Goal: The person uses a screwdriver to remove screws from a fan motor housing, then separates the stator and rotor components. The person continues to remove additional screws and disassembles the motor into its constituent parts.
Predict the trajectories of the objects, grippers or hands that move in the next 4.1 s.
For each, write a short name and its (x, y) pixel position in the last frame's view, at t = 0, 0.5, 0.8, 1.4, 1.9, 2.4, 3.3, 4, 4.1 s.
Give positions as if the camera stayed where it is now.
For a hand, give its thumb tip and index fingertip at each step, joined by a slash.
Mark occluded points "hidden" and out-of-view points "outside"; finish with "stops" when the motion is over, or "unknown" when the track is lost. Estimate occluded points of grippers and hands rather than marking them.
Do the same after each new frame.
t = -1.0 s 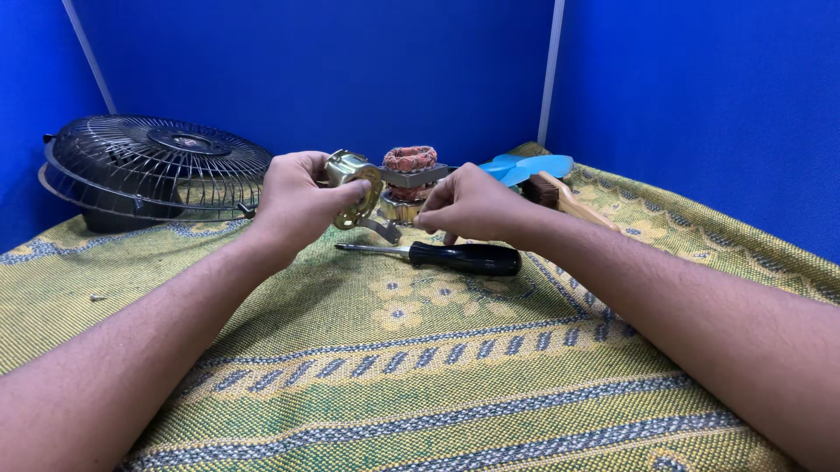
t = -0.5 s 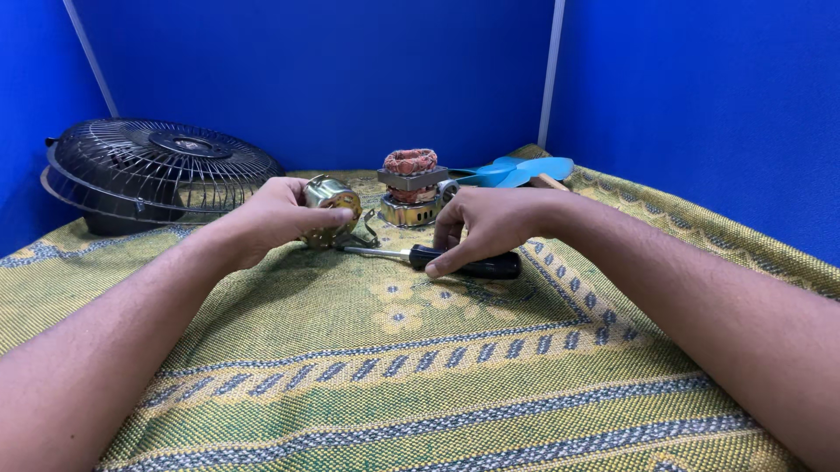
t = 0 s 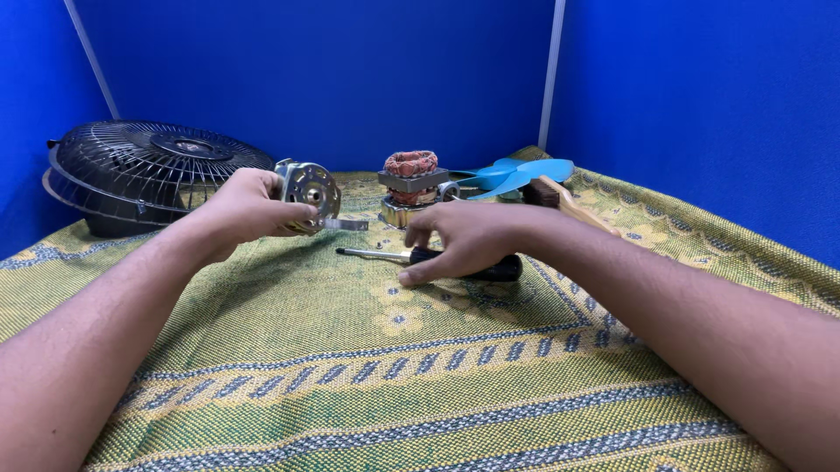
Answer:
brass motor housing cover: (307, 198) (301, 200) (305, 196) (298, 198) (299, 190) (308, 186) (303, 177) stops
black-handled screwdriver: (437, 262) (411, 216) (411, 221) (406, 220) (407, 222) (419, 221) (413, 216) stops
left hand: (309, 217)/(304, 213) (308, 234)/(293, 187) (311, 225)/(304, 218) (312, 226)/(298, 211) (311, 229)/(301, 203) (319, 227)/(310, 195) (316, 217)/(300, 195) stops
right hand: (410, 278)/(425, 248) (415, 224)/(416, 227) (418, 229)/(420, 233) (417, 230)/(414, 229) (417, 232)/(415, 233) (427, 208)/(430, 231) (423, 217)/(432, 232) stops

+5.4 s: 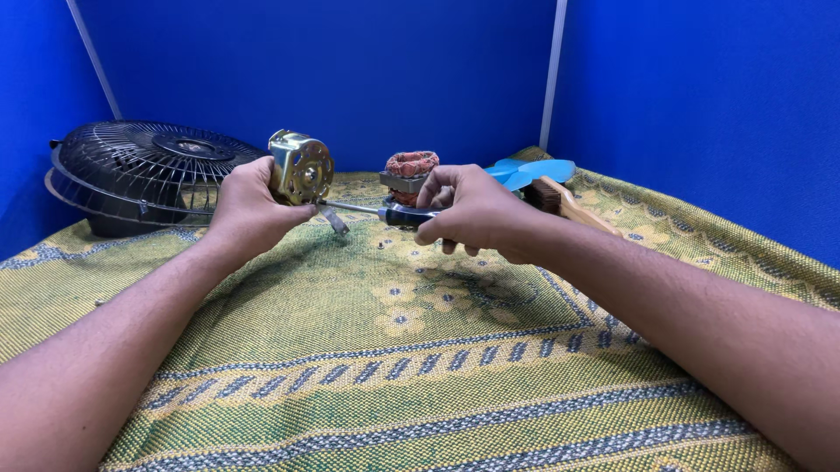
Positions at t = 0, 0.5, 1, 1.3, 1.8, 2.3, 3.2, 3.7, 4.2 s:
brass motor housing cover: (302, 167) (308, 165) (309, 163) (303, 165) (309, 169) (310, 166) (320, 170) (307, 200) (305, 202)
black-handled screwdriver: (413, 218) (418, 228) (417, 227) (417, 230) (419, 224) (416, 224) (414, 287) stops
curved metal bracket: (335, 222) (333, 226) (329, 226) (329, 229) (328, 232) (327, 231) (330, 236) stops
small dark nut: (382, 245) (382, 245) (382, 245) (382, 245) (382, 245) (382, 245) (382, 245) (379, 252) (457, 226)
right hand: (419, 235)/(423, 215) (419, 230)/(419, 230) (419, 221)/(419, 231) (416, 225)/(420, 239) (425, 216)/(429, 229) (420, 221)/(427, 238) (392, 233)/(395, 220) (392, 254)/(376, 255) (465, 226)/(457, 220)

